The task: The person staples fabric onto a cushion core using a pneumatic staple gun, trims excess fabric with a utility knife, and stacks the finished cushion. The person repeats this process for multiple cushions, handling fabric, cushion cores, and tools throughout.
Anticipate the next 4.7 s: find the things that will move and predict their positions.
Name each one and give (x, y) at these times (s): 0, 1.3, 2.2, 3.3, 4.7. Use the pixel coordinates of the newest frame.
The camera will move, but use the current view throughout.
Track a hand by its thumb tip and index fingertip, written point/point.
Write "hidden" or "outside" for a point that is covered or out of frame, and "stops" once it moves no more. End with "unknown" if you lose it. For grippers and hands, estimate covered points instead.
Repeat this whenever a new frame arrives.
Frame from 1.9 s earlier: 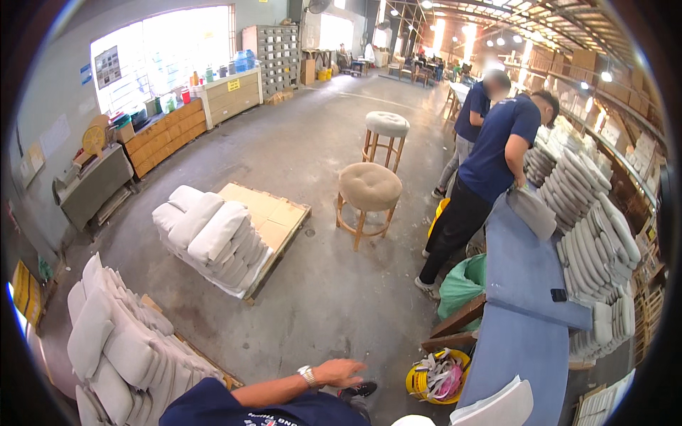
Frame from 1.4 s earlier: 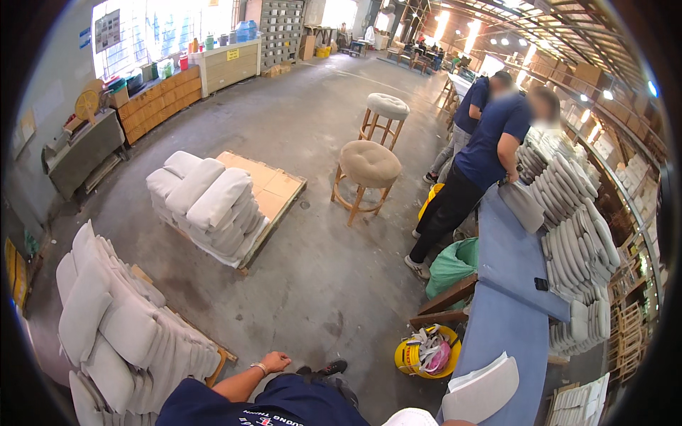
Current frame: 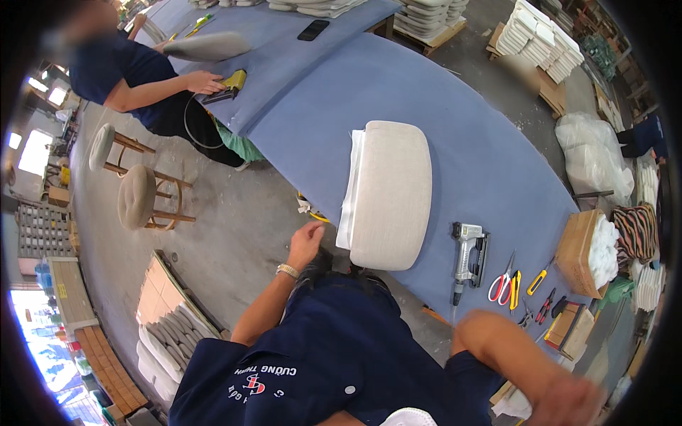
light grey fabric-covered cushion: (389, 196) (362, 124) (398, 135) (393, 134) (378, 145)
left hand: (323, 230)/(322, 225) (323, 165)/(281, 146) (370, 187)/(354, 154) (375, 190)/(367, 152) (404, 144)/(398, 105)

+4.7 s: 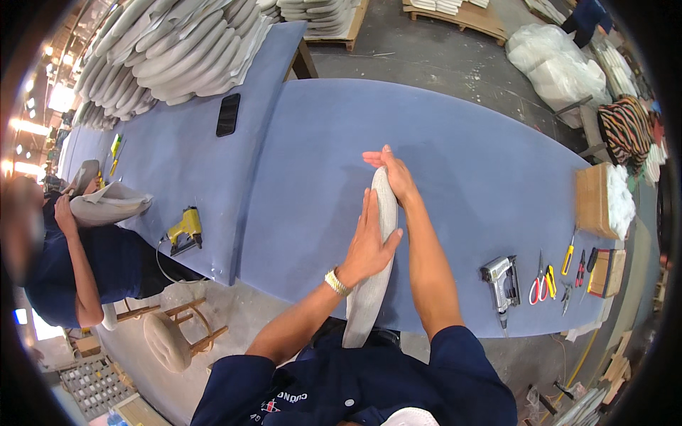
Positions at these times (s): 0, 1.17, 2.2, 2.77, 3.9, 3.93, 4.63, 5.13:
light grey fabric-covered cushion: (374, 256) (364, 242) (365, 256) (369, 244) (308, 367) (303, 370) (323, 231) (313, 282)
left hand: (400, 239)/(369, 192) (375, 140)/(362, 171) (355, 174)/(340, 160) (370, 266)/(357, 238) (255, 327)/(291, 279) (247, 328)/(282, 277) (318, 257)/(331, 229) (322, 307)/(321, 250)
right hand: (386, 144)/(365, 154) (372, 161)/(368, 157) (361, 159)/(357, 153) (389, 246)/(385, 231) (318, 367)/(299, 297) (310, 369)/(288, 297) (348, 254)/(349, 222) (346, 327)/(352, 256)

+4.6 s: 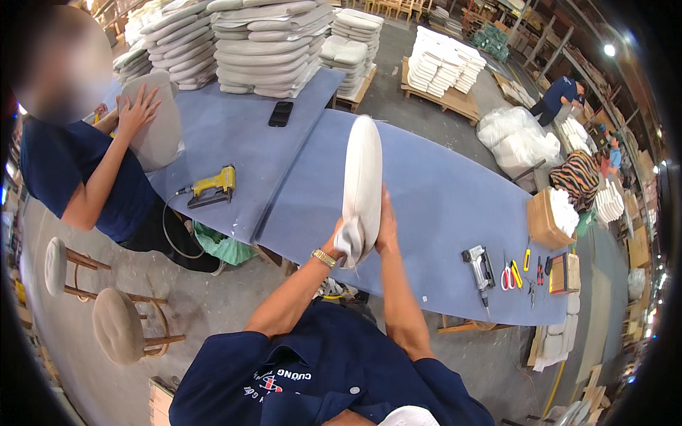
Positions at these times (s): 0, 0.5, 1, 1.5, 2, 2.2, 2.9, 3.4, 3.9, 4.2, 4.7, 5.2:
light grey fabric-covered cushion: (362, 187) (382, 183) (405, 224) (397, 286) (388, 274) (396, 259) (407, 274) (424, 255) (421, 267) (418, 269) (411, 276) (408, 279)
left hand: (355, 207)/(359, 198) (386, 201)/(380, 175) (391, 209)/(395, 180) (373, 267)/(374, 242) (313, 206)/(317, 224) (303, 200)/(300, 226) (342, 307)/(331, 307) (444, 260)/(449, 233) (451, 243)/(443, 234) (445, 239)/(443, 232) stops
right hand: (388, 191)/(380, 185) (417, 187)/(408, 167) (431, 217)/(415, 198) (455, 310)/(453, 285) (430, 298)/(438, 268) (443, 250)/(446, 222) (464, 213)/(439, 223) (440, 237)/(439, 218) (443, 224)/(441, 225) (448, 231)/(443, 228) (450, 233)/(446, 229) (452, 233)/(449, 229)

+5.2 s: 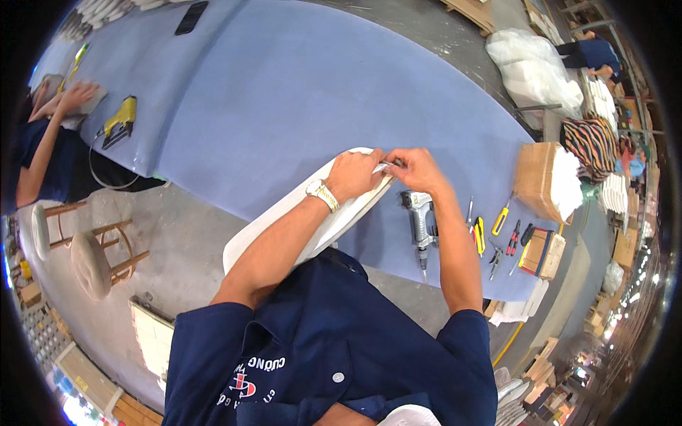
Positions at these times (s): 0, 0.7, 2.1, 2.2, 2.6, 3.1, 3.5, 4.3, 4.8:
light grey fabric-covered cushion: (311, 222) (286, 190) (296, 217) (295, 206) (293, 201) (292, 204) (301, 199) (306, 222) (304, 151)
left hand: (383, 175)/(379, 158) (218, 231)/(211, 218) (187, 167)/(214, 183) (184, 168)/(207, 182) (184, 167)/(205, 180) (182, 177)/(202, 190) (184, 167)/(204, 182) (221, 200)/(216, 195) (281, 124)/(285, 115)
right hand: (389, 169)/(388, 161) (365, 134)/(369, 128) (228, 188)/(228, 180) (220, 182)/(219, 175) (215, 183)/(210, 177) (212, 189)/(209, 180) (216, 181)/(219, 178) (383, 203)/(380, 196) (314, 254)/(321, 200)

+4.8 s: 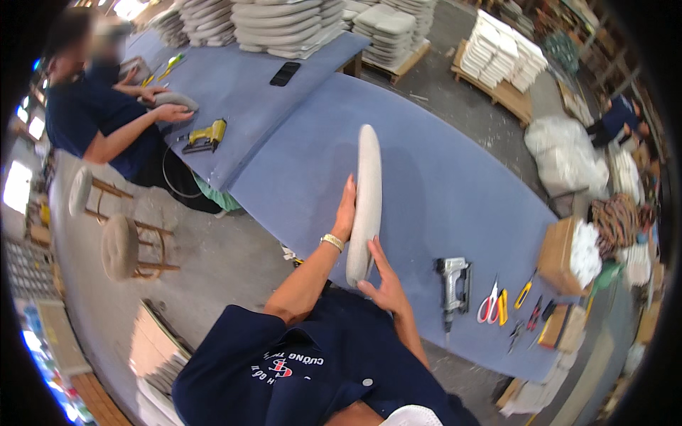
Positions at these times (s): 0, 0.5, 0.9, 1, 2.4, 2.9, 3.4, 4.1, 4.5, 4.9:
light grey fabric-covered cushion: (365, 207) (373, 207) (371, 215) (367, 214) (332, 233) (348, 243) (352, 264) (232, 285) (253, 330) (279, 370)
left hand: (350, 182)/(352, 178) (376, 207)/(368, 186) (374, 217)/(359, 194) (375, 222)/(355, 195) (385, 239)/(373, 217) (290, 245)/(279, 238) (288, 263)/(283, 258) (206, 331)/(213, 322) (265, 386)/(275, 374) (303, 414)/(309, 405)
right hand: (358, 289)/(372, 246) (377, 218)/(387, 195) (364, 139)/(366, 131) (362, 136)/(362, 130) (391, 224)/(405, 200) (425, 223)/(413, 225) (435, 252)/(426, 254) (266, 233)/(270, 220) (238, 269)/(234, 258) (250, 316)/(244, 306)

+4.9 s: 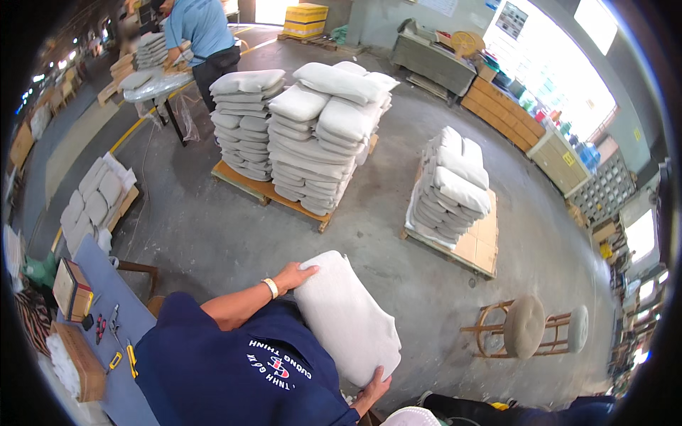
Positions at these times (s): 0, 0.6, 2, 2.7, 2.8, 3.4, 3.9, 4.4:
light grey fabric-covered cushion: (346, 317) (329, 83) hidden hidden hidden hidden hidden hidden
left hand: (318, 269)/(313, 274) (277, 77)/(269, 67) (310, 272)/(313, 273) (351, 372)/(348, 377) (368, 378)/(362, 387) (361, 388)/(350, 390) (337, 379)/(333, 379) (335, 377)/(329, 379)
right hand: (380, 367)/(386, 368) (387, 117)/(406, 117) (318, 276)/(305, 281) (355, 385)/(341, 374) (363, 392)/(352, 380) (365, 419)/(355, 397) (345, 408)/(341, 384) (336, 400)/(335, 385)

